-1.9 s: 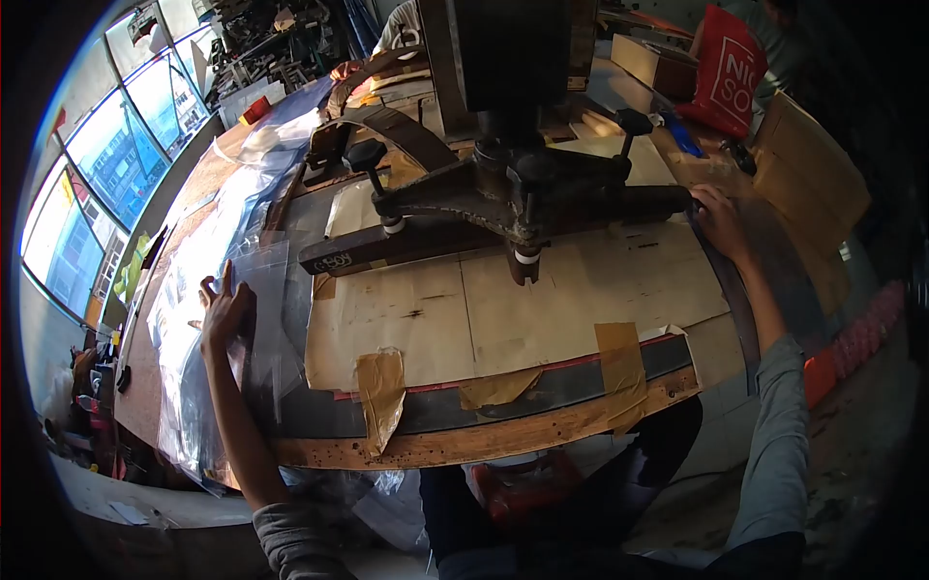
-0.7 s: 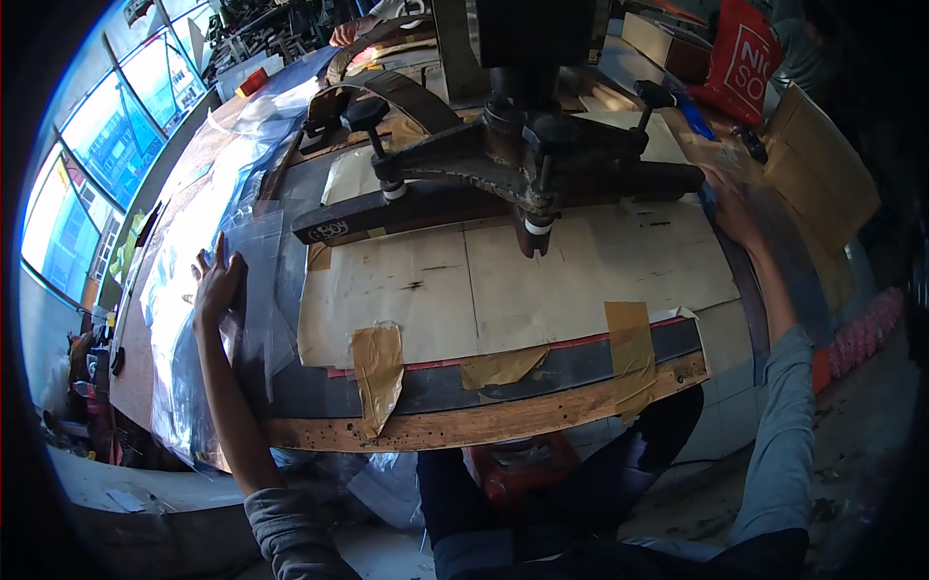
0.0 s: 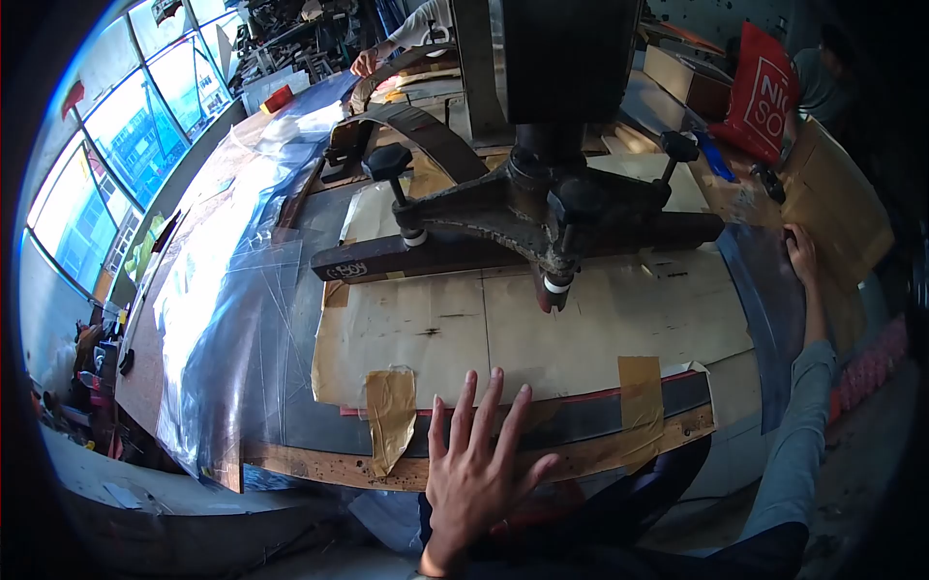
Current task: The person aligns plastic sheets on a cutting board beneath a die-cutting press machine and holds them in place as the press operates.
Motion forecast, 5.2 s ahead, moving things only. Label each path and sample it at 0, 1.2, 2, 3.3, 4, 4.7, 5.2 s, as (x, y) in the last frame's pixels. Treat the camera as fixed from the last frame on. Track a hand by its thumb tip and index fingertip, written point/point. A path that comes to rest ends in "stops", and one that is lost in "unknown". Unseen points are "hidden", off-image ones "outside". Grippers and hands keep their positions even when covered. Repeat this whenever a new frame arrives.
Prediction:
clear plastic sheet: (778, 304) (777, 311) (877, 398) (546, 520) (537, 496) (538, 476) (540, 467)
left hand: (556, 456)/(531, 390) (540, 448)/(532, 403) (757, 462)/(729, 350) (437, 500)/(415, 466) (428, 456)/(404, 416) (435, 442)/(412, 400) (432, 441)/(411, 400)
right hand: (789, 240)/(787, 224) (807, 239)/(809, 234) unknown

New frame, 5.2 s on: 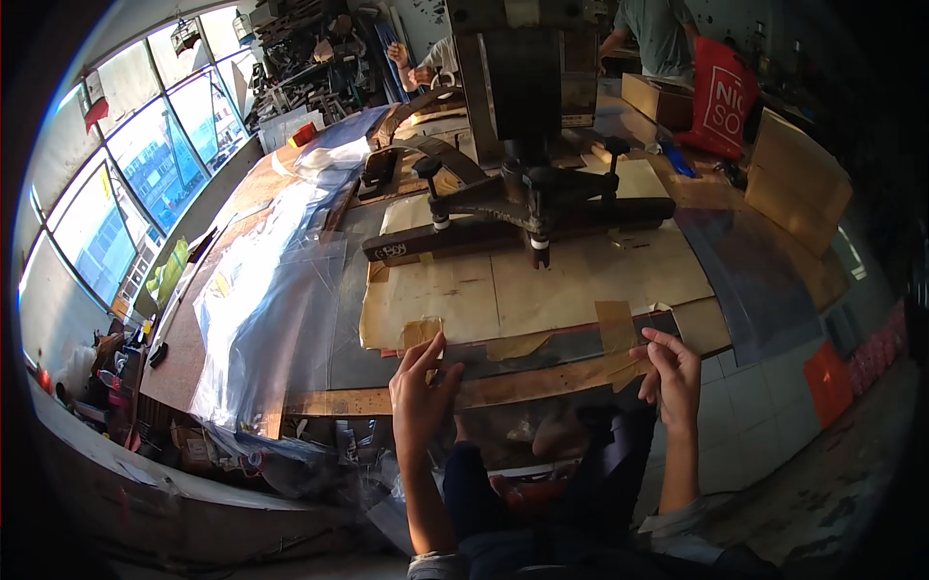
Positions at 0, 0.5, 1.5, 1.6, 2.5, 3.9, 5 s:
clear plastic sheet: (541, 384) (550, 387) (542, 382) (543, 383) (542, 380) (554, 367) (529, 319)
left hand: (455, 368)/(440, 334) (494, 392)/(476, 357) (531, 400)/(519, 376) (531, 399)/(518, 376) (530, 401)/(517, 375) (483, 409)/(486, 376) (460, 308)/(464, 273)
right hand: (653, 342)/(643, 333) (655, 357)/(669, 335) (590, 389)/(592, 353) (590, 389)/(592, 353) (589, 390)/(594, 354) (654, 335)/(645, 317) (610, 287)/(593, 256)

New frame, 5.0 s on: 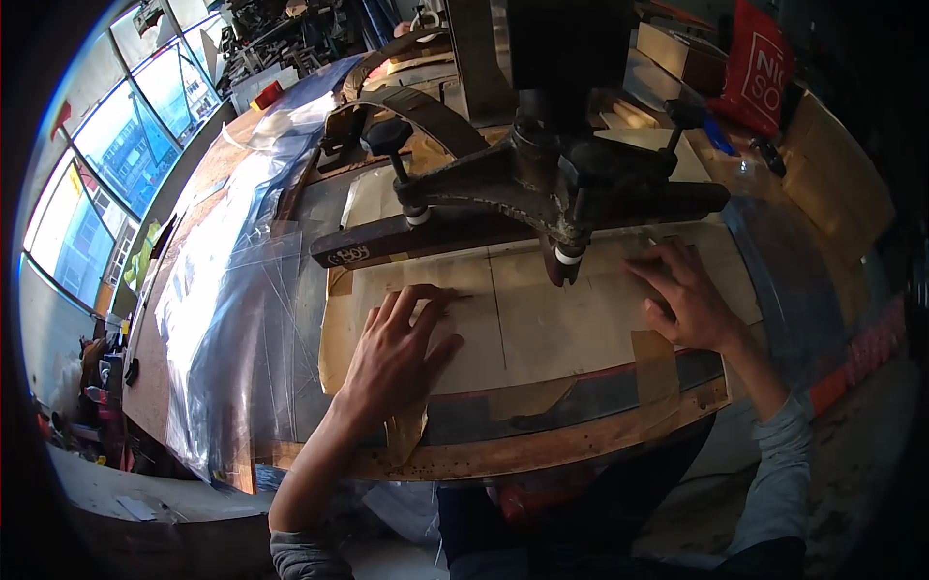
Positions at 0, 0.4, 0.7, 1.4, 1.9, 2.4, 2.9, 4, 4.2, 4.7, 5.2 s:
clear plastic sheet: (544, 355) (542, 364) (541, 357) (565, 367) (558, 321) (553, 328) (553, 328) (554, 329) (553, 339) stops
left hand: (450, 340)/(454, 292) (445, 342)/(461, 316) (426, 339)/(448, 322) (493, 388)/(457, 316) (483, 342)/(450, 286) (481, 335)/(449, 279) (486, 342)/(454, 282) (489, 342)/(456, 276) (489, 341)/(457, 277) (492, 354)/(456, 294) (486, 349)/(453, 290)
right hand: (649, 306)/(632, 265) (654, 308)/(632, 265) (655, 300)/(633, 276) (650, 363)/(662, 298) (640, 297)/(642, 256) (649, 282)/(646, 251) (655, 273)/(653, 250) (646, 275)/(648, 253) (637, 318)/(647, 276) (641, 316)/(652, 282) (641, 311)/(647, 277)

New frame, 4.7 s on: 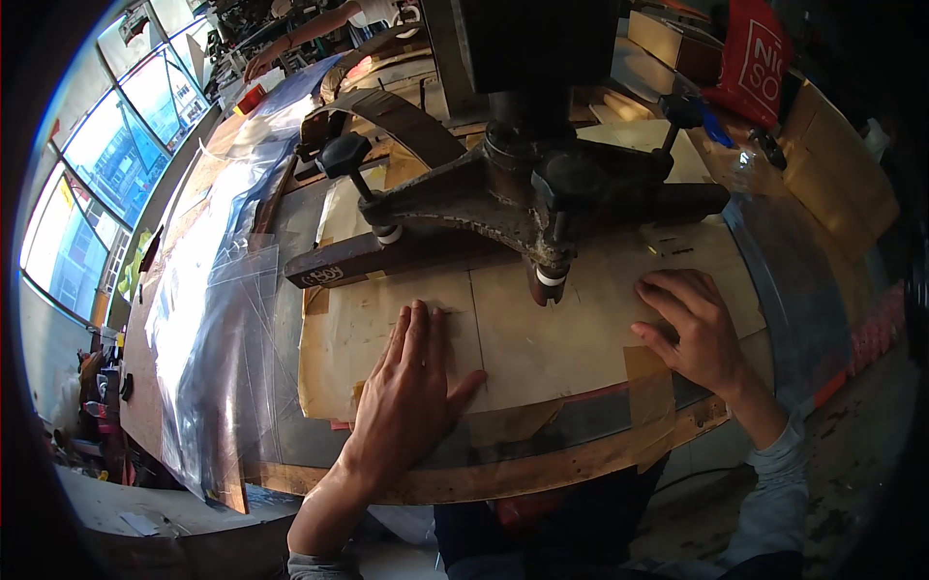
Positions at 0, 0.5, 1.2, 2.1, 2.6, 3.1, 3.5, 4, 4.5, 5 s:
clear plastic sheet: (537, 362) (539, 361) (537, 358) (536, 357) (536, 355) (535, 356) (540, 367) (551, 460) (555, 461) (547, 462)
left hand: (473, 375)/(433, 312) (467, 370)/(430, 308) (467, 363)/(430, 304) (465, 361)/(428, 304) (466, 362)/(430, 303) (466, 361)/(429, 304) (465, 362)/(427, 304) (525, 487)/(489, 454) (500, 485)/(487, 451) (500, 485)/(489, 452)
right hand: (635, 331)/(646, 293) (635, 325)/(642, 288) (641, 312)/(640, 281) (643, 309)/(641, 278) (643, 307)/(639, 276) (644, 306)/(639, 276) (644, 307)/(638, 281) (616, 467)/(632, 418) stops

